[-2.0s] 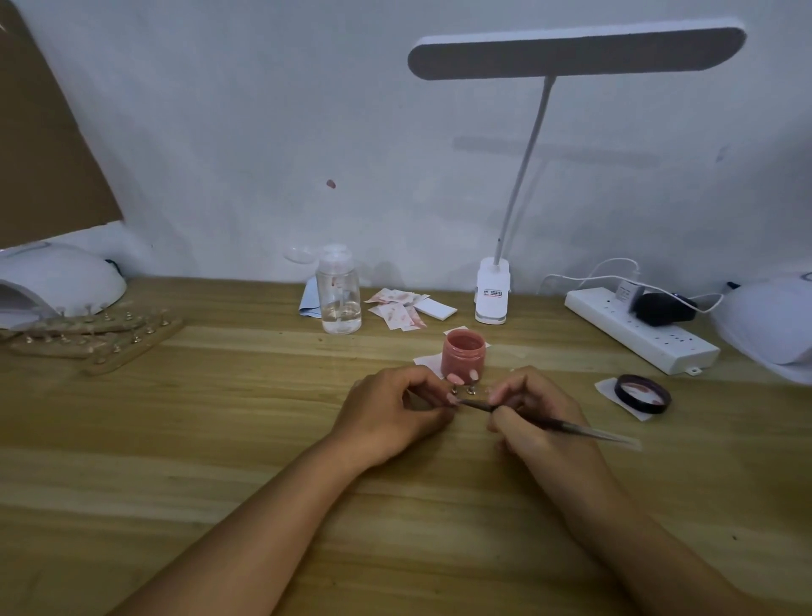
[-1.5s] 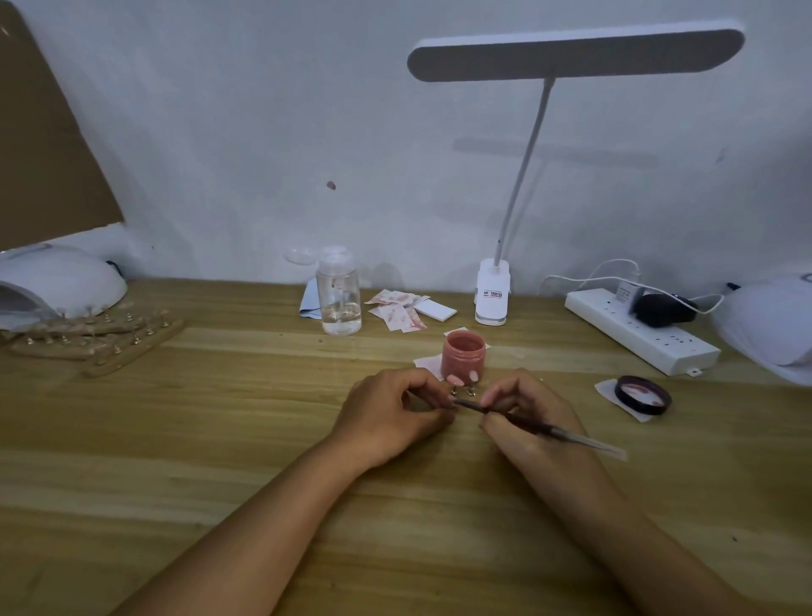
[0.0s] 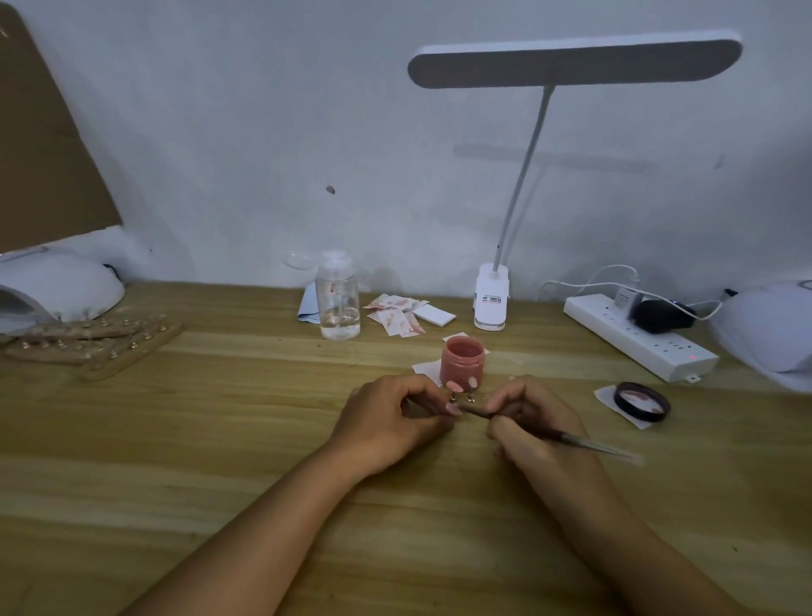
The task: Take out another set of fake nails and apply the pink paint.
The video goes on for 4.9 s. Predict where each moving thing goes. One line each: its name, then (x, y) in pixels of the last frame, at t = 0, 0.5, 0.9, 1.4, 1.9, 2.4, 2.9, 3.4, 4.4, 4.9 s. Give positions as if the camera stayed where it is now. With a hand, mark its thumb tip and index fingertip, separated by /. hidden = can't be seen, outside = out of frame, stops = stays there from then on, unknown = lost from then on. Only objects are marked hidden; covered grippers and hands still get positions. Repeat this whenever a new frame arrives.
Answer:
nail art brush: (549, 433) (553, 427) (557, 425) (560, 428) (565, 428) (536, 429) (547, 428) (570, 415) (546, 425) (538, 426)
amber nail holder strip: (473, 404) (473, 404) (473, 404) (473, 404) (473, 404) (473, 404) (477, 405) (480, 406) (489, 422) (488, 424)
pink fake nail on metal peg: (453, 409) (452, 412) (452, 413) (452, 413) (452, 411) (459, 392) (486, 402) (516, 400) (511, 405) (510, 410)
left hand: (454, 420)/(455, 412) (455, 421)/(456, 412) (456, 421)/(454, 414) (455, 420)/(456, 413) (457, 420)/(458, 414) (462, 405)/(464, 396) (477, 414)/(491, 402) (453, 398)/(431, 382) (466, 433)/(465, 409) (466, 433)/(477, 407)
right hand: (489, 423)/(485, 415) (494, 415)/(491, 414) (495, 413)/(495, 417) (494, 415)/(495, 419) (501, 414)/(504, 418) (486, 425)/(495, 389) (483, 417)/(509, 382) (509, 403)/(536, 373) (511, 422)/(516, 388) (514, 418)/(511, 396)

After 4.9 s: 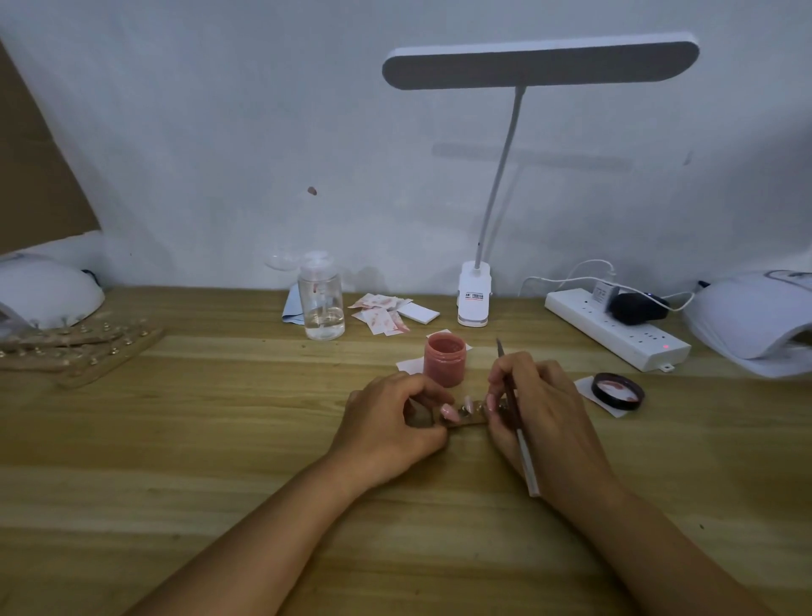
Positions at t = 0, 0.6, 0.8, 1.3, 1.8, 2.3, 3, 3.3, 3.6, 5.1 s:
nail art brush: (516, 418) (522, 414) (520, 415) (517, 418) (513, 422) (511, 432) (561, 404) (561, 411) (562, 410) (566, 406)
amber nail holder strip: (467, 417) (456, 408) (454, 408) (447, 396) (461, 397) stops
pink fake nail on metal peg: (490, 403) (472, 397) (470, 398) (451, 377) stops
fake nail on metal peg: hidden (491, 399) (490, 399) (489, 406) (474, 406) (463, 411) stops
left hand: (447, 427)/(458, 401) (433, 406)/(436, 392) (431, 404)/(434, 392) (402, 394)/(409, 362) (464, 435)/(472, 414) (464, 432)/(474, 416) (462, 427)/(463, 423) stops
right hand: (494, 410)/(489, 389) (487, 414)/(496, 378) (488, 414)/(496, 381) (481, 419)/(489, 381) (462, 414)/(487, 383) (459, 414)/(477, 409) (491, 386)/(504, 402) (485, 402)/(501, 413) (487, 400)/(504, 412) (488, 391)/(506, 405)

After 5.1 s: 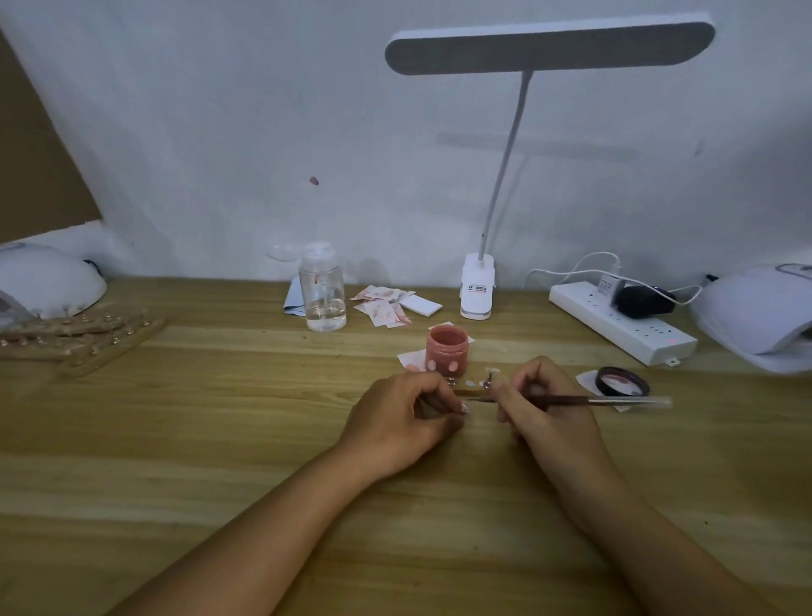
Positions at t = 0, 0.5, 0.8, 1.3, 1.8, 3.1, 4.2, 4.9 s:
left hand: (464, 420)/(461, 416) (462, 420)/(461, 415) (464, 421)/(464, 415) (465, 424)/(462, 417) (464, 424)/(462, 412) (471, 424)/(468, 425) (472, 413)/(467, 398) (466, 416)/(470, 404)
right hand: (490, 384)/(509, 398) (497, 394)/(517, 403) (496, 386)/(514, 402) (506, 377)/(521, 396) (502, 378)/(520, 397) (507, 375)/(521, 393) (509, 365)/(522, 388) (505, 368)/(520, 392)

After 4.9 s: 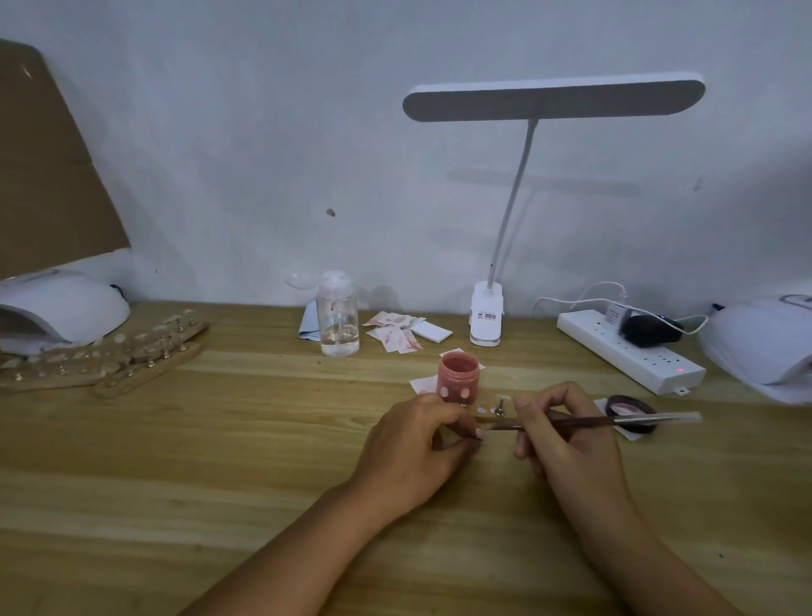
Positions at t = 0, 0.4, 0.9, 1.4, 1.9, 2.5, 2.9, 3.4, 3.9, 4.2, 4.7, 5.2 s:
nail art brush: (591, 422) (585, 422) (605, 433) (548, 459) (538, 454) (540, 453) (534, 456) (537, 451) (536, 455) (530, 463) (571, 437) (520, 334)
amber nail holder strip: (477, 418) (477, 418) (477, 418) (477, 418) (477, 418) (472, 432) (473, 433) (473, 430) (450, 415) (463, 411) stops
pink fake nail on metal peg: (464, 394) (464, 394) (464, 394) (464, 394) (474, 409) (485, 427) (485, 423) (475, 418) (450, 397) stops
fake nail on metal peg: (480, 433) (480, 431) (475, 419) (489, 415) (502, 409) (506, 417) (505, 425) (497, 421) (468, 397) stops
fake nail on metal peg: (500, 406) (500, 406) (500, 406) hidden hidden hidden hidden (515, 423) (506, 424) (493, 428) (486, 444) (488, 437)
left hand: (478, 443)/(482, 430) (479, 441)/(483, 422) (477, 429)/(478, 424) (479, 429)/(490, 412) (464, 410)/(467, 388) (451, 440)/(455, 414) (455, 447)/(459, 429) (445, 439)/(449, 427) (419, 417)/(415, 387) (491, 461)/(498, 432) (483, 450)/(487, 431) (489, 445)/(487, 423)
right hand: (517, 396)/(532, 420) (513, 398)/(526, 420) (535, 386)/(526, 403) (488, 431)/(502, 394) (498, 423)/(513, 392) (504, 431)/(511, 393) (505, 436)/(508, 406) (514, 436)/(518, 400) (503, 434)/(518, 396) (492, 441)/(513, 403) (514, 387)/(523, 391) (489, 339)/(495, 344)

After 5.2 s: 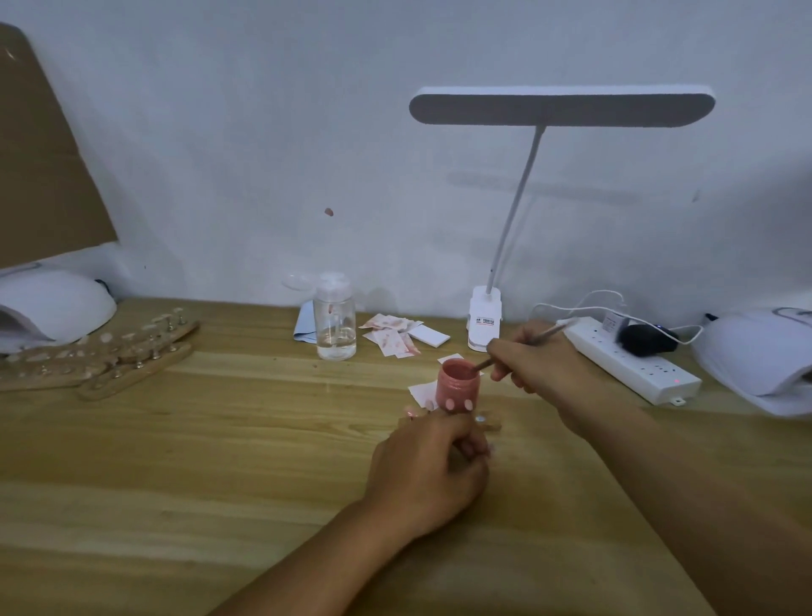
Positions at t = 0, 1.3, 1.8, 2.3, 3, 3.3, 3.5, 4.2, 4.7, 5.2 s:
nail art brush: (523, 343) (589, 459) (593, 460) stops
left hand: (490, 457)/(489, 433) (485, 452)/(487, 447) (487, 455)/(491, 453) (486, 454)/(486, 445) (485, 455)/(484, 451) stops
right hand: (491, 347)/(497, 353) (514, 430)/(529, 447) (518, 435)/(533, 447) (513, 431)/(532, 445) (512, 436)/(531, 449) (507, 441)/(527, 452) (508, 443)/(528, 451) (516, 430)/(533, 447) (520, 444)/(535, 450) (512, 439)/(533, 450)

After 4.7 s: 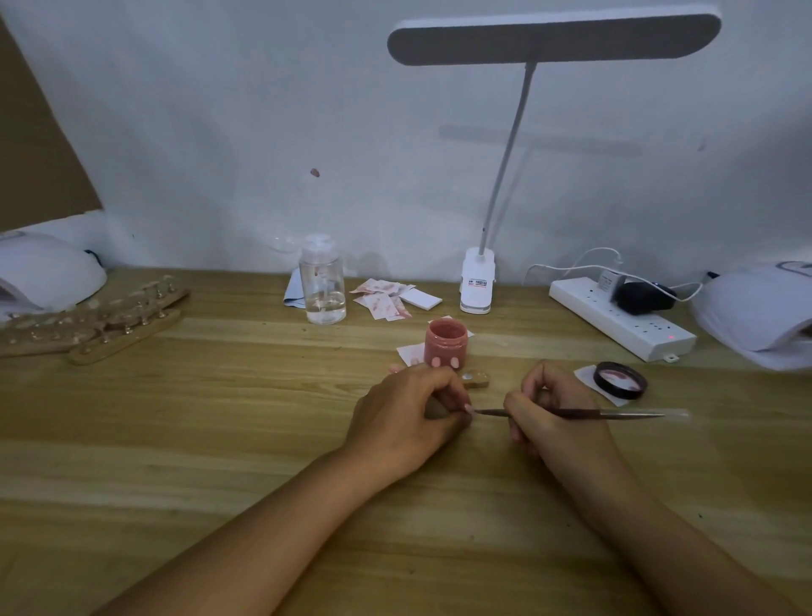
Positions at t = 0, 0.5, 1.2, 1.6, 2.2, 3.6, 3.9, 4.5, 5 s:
nail art brush: (581, 414) (578, 418) (574, 420) (575, 420) (580, 417) (586, 410) (591, 399) (585, 405) (563, 359)
right hand: (504, 399)/(518, 404) (495, 393)/(517, 405) (490, 400)/(512, 401) (490, 392)/(514, 397) (496, 384)/(516, 396) (500, 371)/(507, 383) (516, 383)/(534, 400) (505, 385)/(520, 404) (494, 338)/(497, 340)

